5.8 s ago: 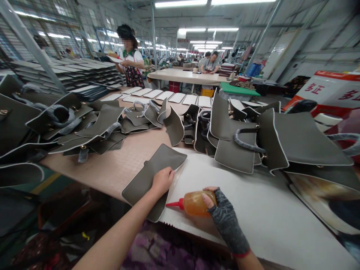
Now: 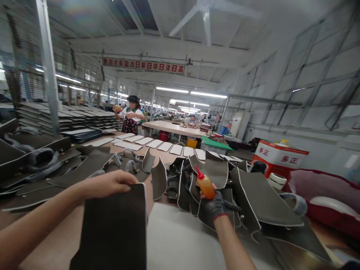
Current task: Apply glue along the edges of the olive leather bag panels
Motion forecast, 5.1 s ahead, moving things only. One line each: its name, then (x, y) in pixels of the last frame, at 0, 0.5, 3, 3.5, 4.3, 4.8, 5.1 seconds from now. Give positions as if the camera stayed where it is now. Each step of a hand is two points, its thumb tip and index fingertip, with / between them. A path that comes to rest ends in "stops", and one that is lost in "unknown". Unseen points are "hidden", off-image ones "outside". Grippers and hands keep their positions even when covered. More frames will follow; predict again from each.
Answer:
glue squeeze bottle with red nozzle: (206, 186) (207, 249) hidden hidden (215, 258) (214, 243) (215, 241)
olive leather bag panel: (112, 229) (113, 249) hidden hidden (141, 261) (143, 257) (143, 258)
left hand: (130, 190)/(139, 192) (158, 243)/(151, 229) unknown
right hand: (212, 186)/(207, 185) (212, 241)/(204, 242) unknown

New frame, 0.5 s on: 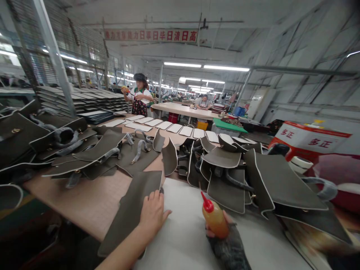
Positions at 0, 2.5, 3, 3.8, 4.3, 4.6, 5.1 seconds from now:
glue squeeze bottle with red nozzle: (214, 218) hidden hidden (223, 226) (223, 215) (224, 213) (223, 223)
olive leather bag panel: (132, 210) hidden hidden (160, 219) (162, 215) (162, 217) (163, 218)

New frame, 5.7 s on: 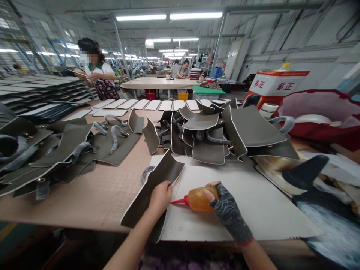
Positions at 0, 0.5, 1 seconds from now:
glue squeeze bottle with red nozzle: (201, 200) (198, 214) (227, 184)
right hand: (208, 190)/(209, 188) (204, 202)/(205, 199) (229, 183)/(216, 183)

